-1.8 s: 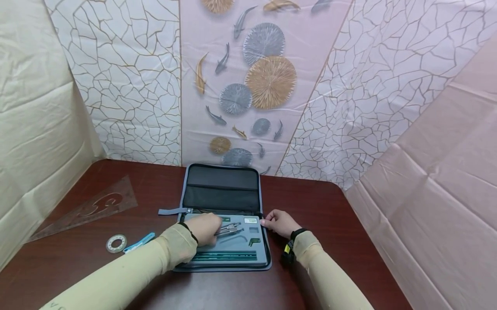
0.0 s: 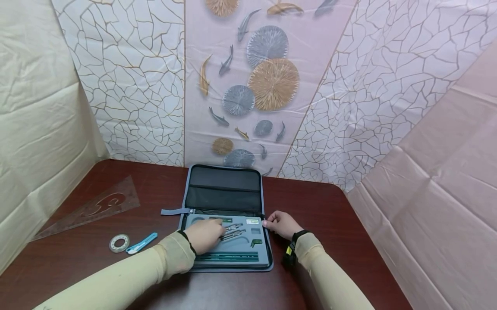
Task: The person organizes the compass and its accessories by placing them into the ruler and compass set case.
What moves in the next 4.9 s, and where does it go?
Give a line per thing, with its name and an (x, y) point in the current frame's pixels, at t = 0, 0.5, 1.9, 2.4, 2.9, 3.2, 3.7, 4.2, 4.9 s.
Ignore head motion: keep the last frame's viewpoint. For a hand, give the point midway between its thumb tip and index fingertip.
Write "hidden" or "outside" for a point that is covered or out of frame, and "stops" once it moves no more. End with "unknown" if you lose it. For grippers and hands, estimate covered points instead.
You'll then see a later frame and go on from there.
small white tape roll: (120, 243) (120, 243) hidden (121, 242) (121, 243) (122, 243) (124, 241) (151, 233) (198, 223)
left hand: (227, 236) (220, 234) (150, 239) (134, 243) (131, 245) (132, 244) (135, 239) (162, 231) (205, 223)

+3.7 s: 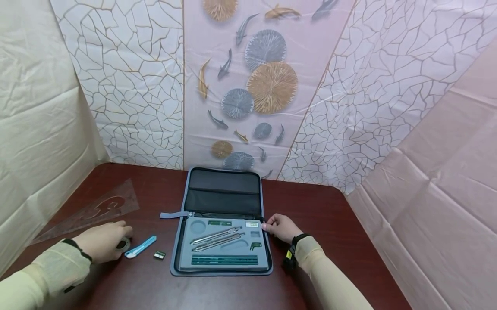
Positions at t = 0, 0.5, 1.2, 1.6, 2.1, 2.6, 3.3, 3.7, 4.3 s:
small white tape roll: (123, 245) (150, 236) (197, 226) stops
left hand: (134, 242) (161, 234) (204, 226) (208, 225) (209, 226) (209, 226) (208, 227) (199, 228) (171, 235)

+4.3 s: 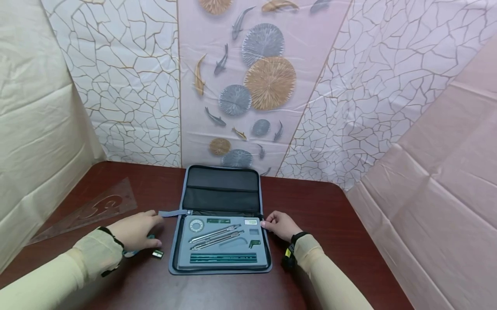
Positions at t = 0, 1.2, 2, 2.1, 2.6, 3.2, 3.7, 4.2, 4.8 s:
blue utility knife: hidden (144, 241) (161, 211) (164, 208) (165, 213) (163, 220) (169, 221) (176, 223) (189, 230)
left hand: (169, 233) (149, 241) (162, 215) (164, 212) (167, 217) (167, 224) (174, 225) (188, 220) (203, 225)

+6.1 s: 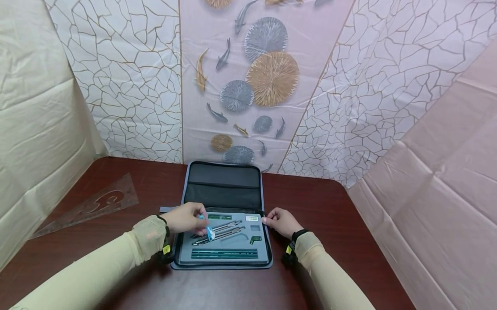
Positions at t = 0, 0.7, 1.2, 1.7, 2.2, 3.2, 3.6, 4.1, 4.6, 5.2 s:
blue utility knife: (207, 228) (234, 232) (236, 232) (232, 230) (233, 229) (234, 233) (236, 235) (238, 238) (239, 238) (234, 239)
left hand: (214, 220) (233, 227) (235, 226) (234, 224) (234, 223) (237, 232) (238, 234) (234, 238) (235, 238) (220, 231)

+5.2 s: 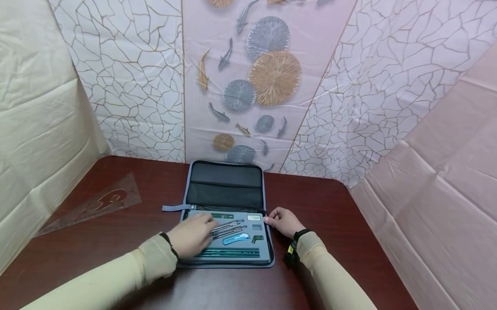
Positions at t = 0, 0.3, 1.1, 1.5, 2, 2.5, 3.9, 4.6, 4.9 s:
green pencil sharpener: hidden hidden (162, 246) (162, 246) (162, 246) (165, 236) (237, 214) (257, 226) (258, 226)
left hand: (222, 230) (199, 227) (170, 244) (166, 244) (164, 245) (168, 237) (240, 217) (257, 227) (258, 228)

